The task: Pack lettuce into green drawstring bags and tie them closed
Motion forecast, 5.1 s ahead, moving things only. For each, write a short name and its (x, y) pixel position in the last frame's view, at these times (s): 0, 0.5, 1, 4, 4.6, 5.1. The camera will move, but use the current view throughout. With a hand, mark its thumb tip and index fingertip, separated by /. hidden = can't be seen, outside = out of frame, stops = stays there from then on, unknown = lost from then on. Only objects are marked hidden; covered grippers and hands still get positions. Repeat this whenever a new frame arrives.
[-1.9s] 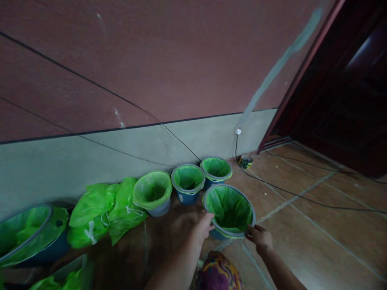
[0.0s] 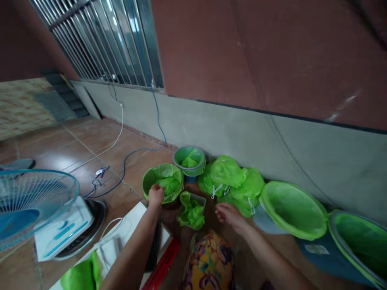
dark brown bin: (164, 191) (163, 189) (167, 181) (268, 260) stops
green drawstring bag with lettuce: (164, 183) (163, 183) (167, 173) (267, 242) (269, 243) (270, 247)
right hand: (217, 206)/(216, 208) (173, 188)/(174, 191) (193, 188)/(194, 191) (309, 236)/(305, 227) (317, 246)/(311, 241) (308, 244)/(303, 243)

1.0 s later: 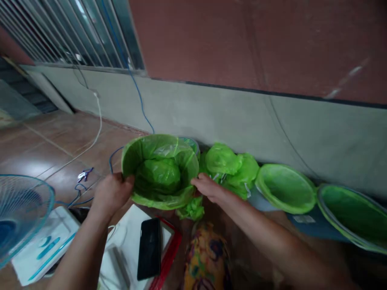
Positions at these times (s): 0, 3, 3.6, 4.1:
dark brown bin: (161, 180) (271, 244) stops
green drawstring bag with lettuce: (160, 172) (267, 226) (269, 227) (270, 230)
left hand: (131, 179)/(127, 189) (238, 198)/(238, 196) unknown
right hand: (191, 184)/(193, 188) (307, 216)/(302, 207) (314, 223)/(307, 219) (306, 223)/(301, 222)

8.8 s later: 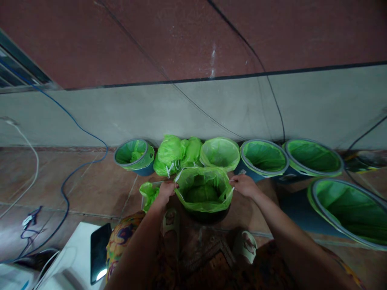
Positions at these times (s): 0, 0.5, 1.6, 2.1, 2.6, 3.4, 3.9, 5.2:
left hand: (176, 185)/(178, 187) (171, 174)/(171, 176) (214, 174)/(217, 179) (223, 182)/(223, 190) (213, 176)/(213, 179) (215, 174)/(217, 176) (204, 174)/(204, 176) (214, 176)/(211, 175)
right hand: (230, 182)/(229, 186) (230, 167)/(228, 170) (226, 153)/(227, 153) (224, 152)/(223, 155) (216, 182)/(217, 188) (215, 176)/(214, 177) (226, 177)/(224, 179) (215, 180)/(217, 182)

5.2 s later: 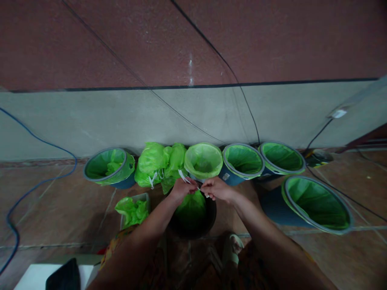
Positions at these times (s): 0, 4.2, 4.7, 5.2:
green drawstring bag with lettuce: (192, 207) (146, 151) (142, 155) (142, 155)
empty green drawstring bag: (132, 210) (132, 210) (132, 210) (129, 219)
left hand: (198, 187)/(196, 186) (158, 167)/(161, 164) (155, 167)/(161, 163) (151, 170)/(157, 164)
right hand: (200, 191)/(202, 192) (160, 153)/(171, 145) (159, 156)/(166, 153) (132, 216)/(133, 214)

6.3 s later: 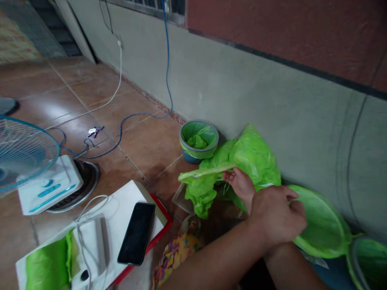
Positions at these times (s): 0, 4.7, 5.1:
left hand: (298, 205)/(302, 199) outside (273, 246)/(268, 221)

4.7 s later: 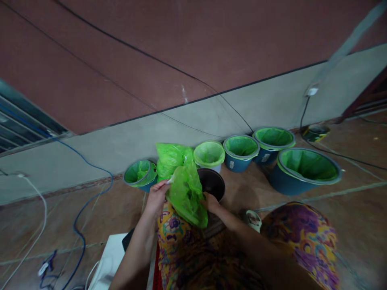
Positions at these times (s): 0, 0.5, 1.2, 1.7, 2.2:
empty green drawstring bag: (188, 194) (194, 183) (201, 179) (199, 186) (210, 175)
left hand: (173, 185)/(174, 182) (144, 181)/(146, 177) (161, 174)/(165, 170) (177, 179)/(172, 168) (196, 196)/(194, 187)

